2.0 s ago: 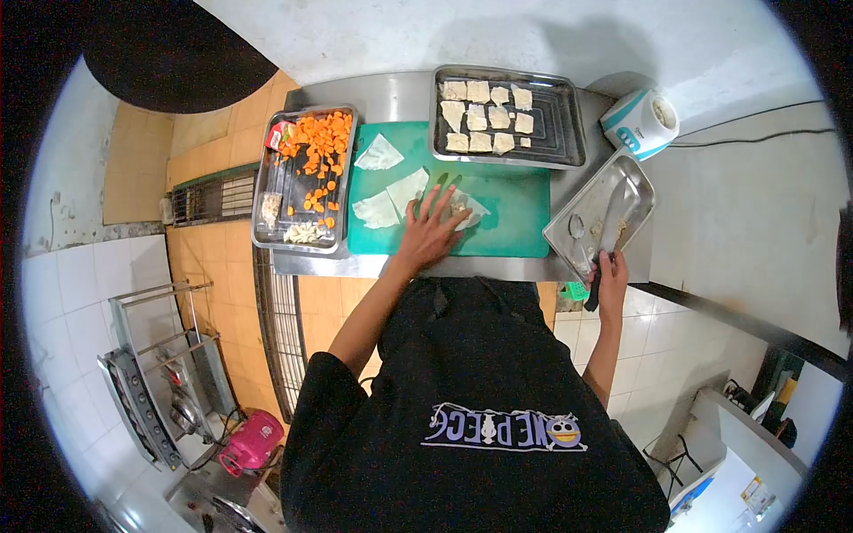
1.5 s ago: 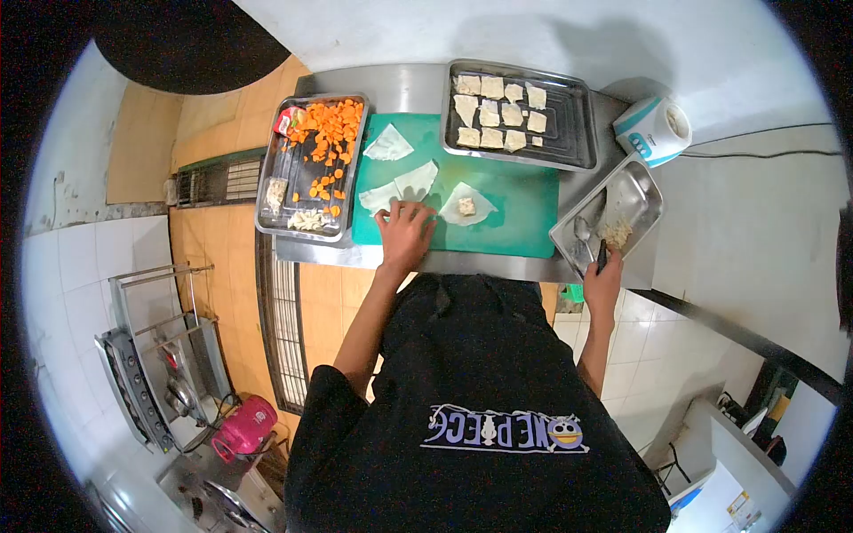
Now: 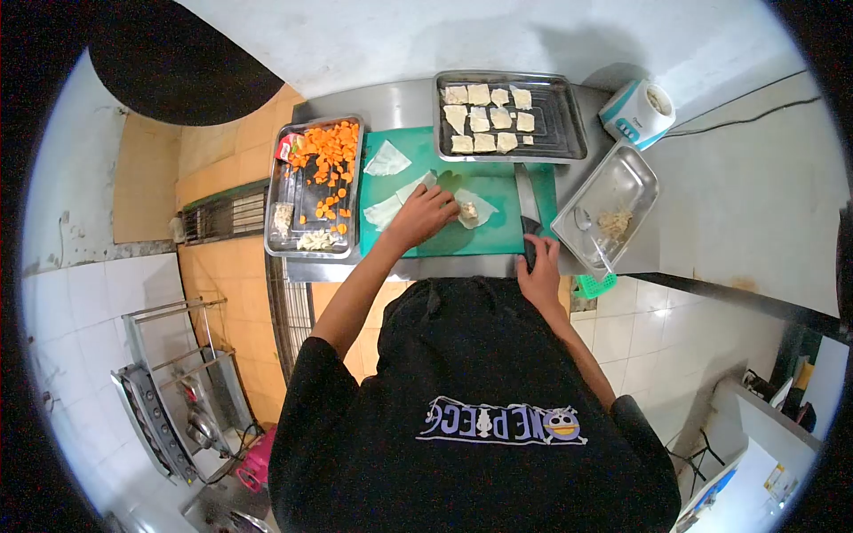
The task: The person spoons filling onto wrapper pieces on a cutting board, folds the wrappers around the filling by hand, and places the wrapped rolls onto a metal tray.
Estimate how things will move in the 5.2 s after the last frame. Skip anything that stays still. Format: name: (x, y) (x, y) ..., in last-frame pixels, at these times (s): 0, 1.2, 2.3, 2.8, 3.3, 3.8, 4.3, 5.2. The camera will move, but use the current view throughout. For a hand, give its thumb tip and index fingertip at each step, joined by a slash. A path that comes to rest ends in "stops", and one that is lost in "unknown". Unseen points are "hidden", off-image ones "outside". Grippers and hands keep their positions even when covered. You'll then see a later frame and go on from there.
left hand: (452, 219)/(451, 211) (448, 228)/(449, 220) (466, 228)/(460, 216) (462, 218)/(455, 212) (460, 215)/(451, 210) (459, 215)/(449, 211) (462, 227)/(457, 203) (471, 250)/(465, 210)
right hand: (523, 259)/(529, 235) (470, 237)/(476, 222) (479, 221)/(483, 213) (473, 217)/(478, 206) (471, 212)/(477, 205) (471, 212)/(478, 205) (470, 210)/(480, 203) (478, 235)/(474, 205)

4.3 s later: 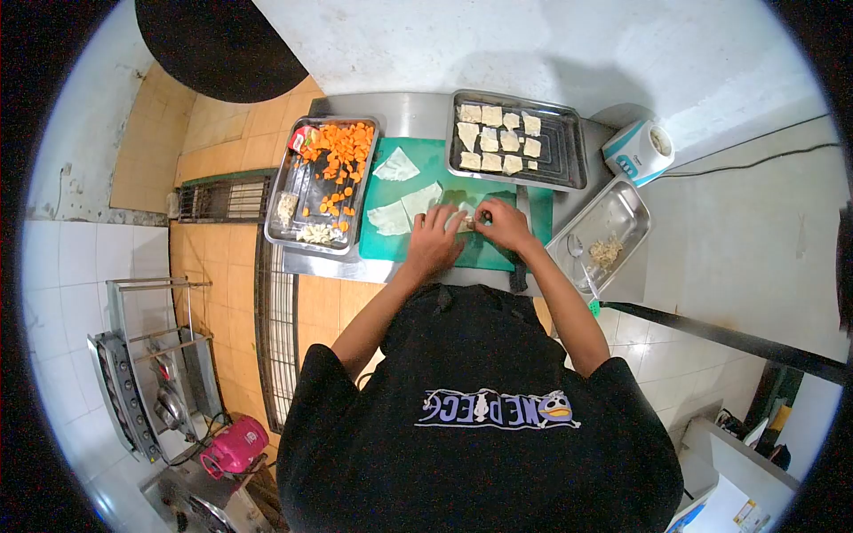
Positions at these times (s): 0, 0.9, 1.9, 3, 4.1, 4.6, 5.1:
left hand: (461, 239)/(459, 216) (467, 262)/(466, 223) (466, 261)/(471, 230) (462, 262)/(471, 243) (455, 242)/(461, 214) stops
right hand: (470, 224)/(480, 219) (475, 248)/(476, 220) (477, 209)/(478, 199) (463, 212)/(463, 205) (475, 231)/(470, 223) (472, 231)/(472, 216) (473, 234)/(467, 215)

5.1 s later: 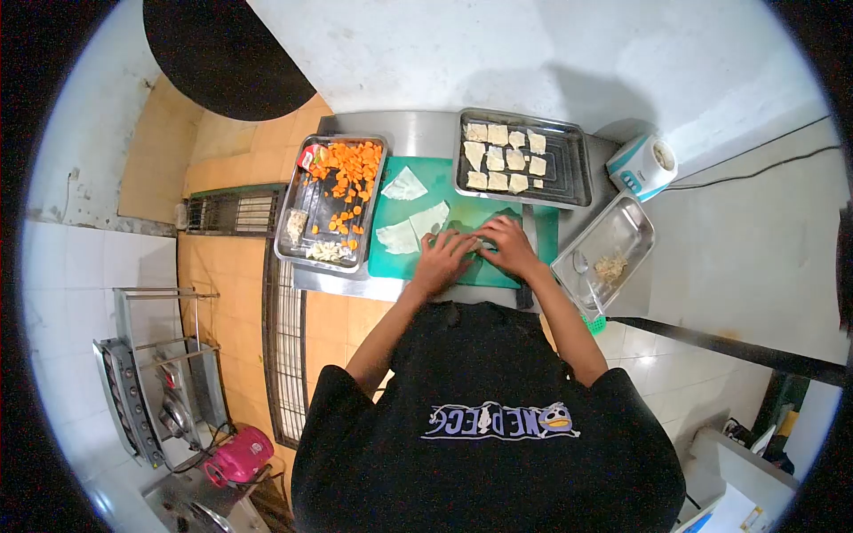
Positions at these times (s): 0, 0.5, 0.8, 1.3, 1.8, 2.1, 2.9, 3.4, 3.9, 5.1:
left hand: (469, 261)/(472, 238) (466, 262)/(468, 236) (468, 265)/(469, 240) (469, 264)/(471, 240) (444, 246)/(441, 228) (429, 248)/(426, 232) (430, 246)/(427, 229) (428, 247)/(427, 231) (456, 260)/(449, 248) (453, 256)/(447, 252)
right hand: (480, 253)/(474, 234) (480, 253)/(476, 237) (482, 252)/(476, 236) (473, 271)/(478, 236) (448, 247)/(451, 214) (440, 245)/(447, 209) (440, 246)/(445, 208) (443, 240)/(448, 202) (475, 258)/(480, 226) (481, 251)/(495, 219)

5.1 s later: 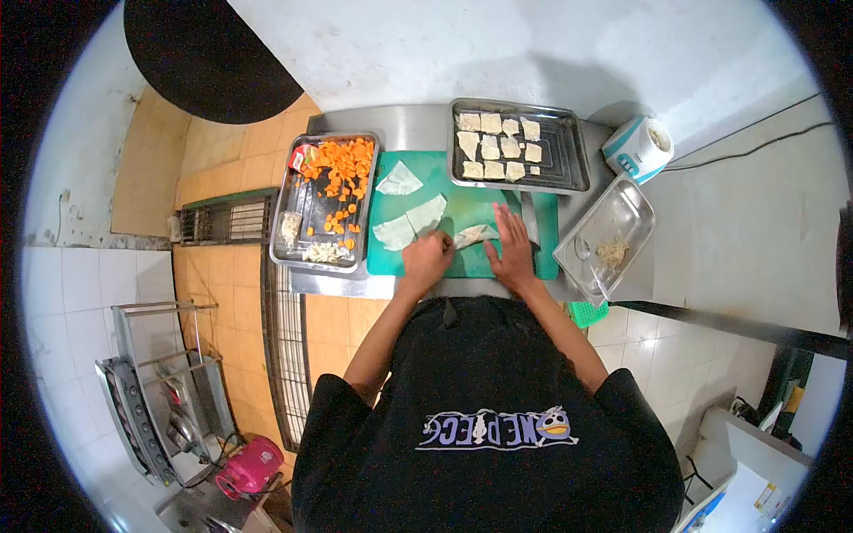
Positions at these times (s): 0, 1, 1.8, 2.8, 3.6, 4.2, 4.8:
left hand: (453, 249)/(446, 245) (461, 239)/(454, 228) (463, 241)/(460, 232) (461, 239)/(458, 235) (456, 240)/(450, 236) (457, 248)/(447, 246) (458, 237)/(446, 232)
right hand: (482, 242)/(494, 208) (467, 258)/(476, 232) (474, 249)/(471, 226) (470, 243)/(468, 231) (468, 240)/(465, 233) (467, 239)/(468, 236) (466, 239)/(463, 229)

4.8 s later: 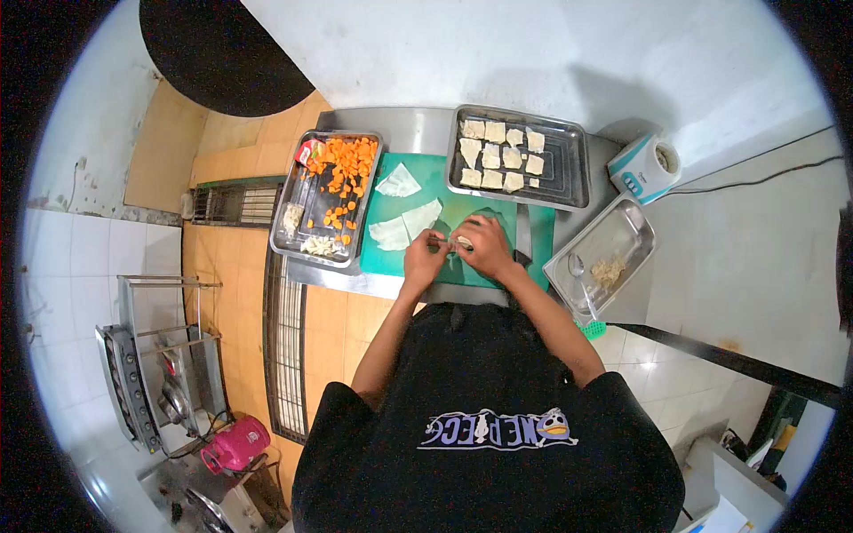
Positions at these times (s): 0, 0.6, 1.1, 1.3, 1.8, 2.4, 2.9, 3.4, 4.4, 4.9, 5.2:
wrapper piece with filling: (460, 243) (452, 244) (456, 242) (459, 240) (465, 240) (470, 237) stops
left hand: (450, 243)/(440, 236) (448, 244)/(443, 236) (455, 241)/(449, 235) (453, 246)/(450, 238) (456, 250)/(454, 242) (459, 263)/(462, 235) (466, 277)/(467, 239) (473, 280)/(472, 240) (475, 281)/(470, 238) (467, 251)/(463, 228) (466, 251)/(466, 231)
right hand: (457, 245)/(455, 236) (456, 247)/(452, 235) (456, 256)/(455, 236) (456, 248)/(458, 231) (464, 241)/(466, 230) (467, 243)/(469, 230) (471, 241)/(474, 227) (486, 248)/(487, 242) (489, 256)/(490, 251) (486, 260)/(488, 252) (481, 263)/(487, 251)

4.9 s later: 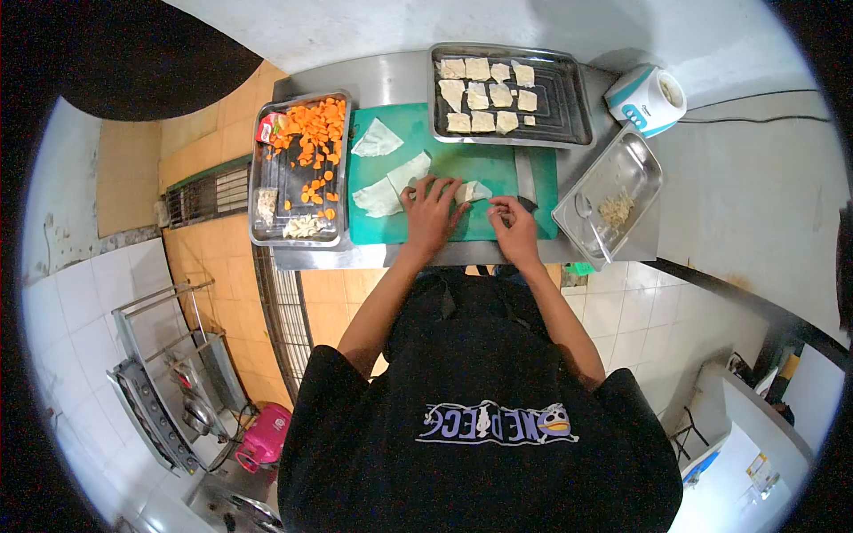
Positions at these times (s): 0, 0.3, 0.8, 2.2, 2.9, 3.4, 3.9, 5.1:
left hand: (466, 205)/(458, 181) (465, 205)/(462, 183) (466, 211)/(466, 195) (463, 201)/(458, 194) (453, 204)/(445, 200) stops
right hand: (488, 212)/(489, 202) (483, 216)/(487, 202) (484, 203)/(488, 192) (475, 193)/(480, 182) (460, 201)/(463, 189) (468, 196)/(466, 187) (484, 197)/(476, 179) (456, 221)/(456, 180)

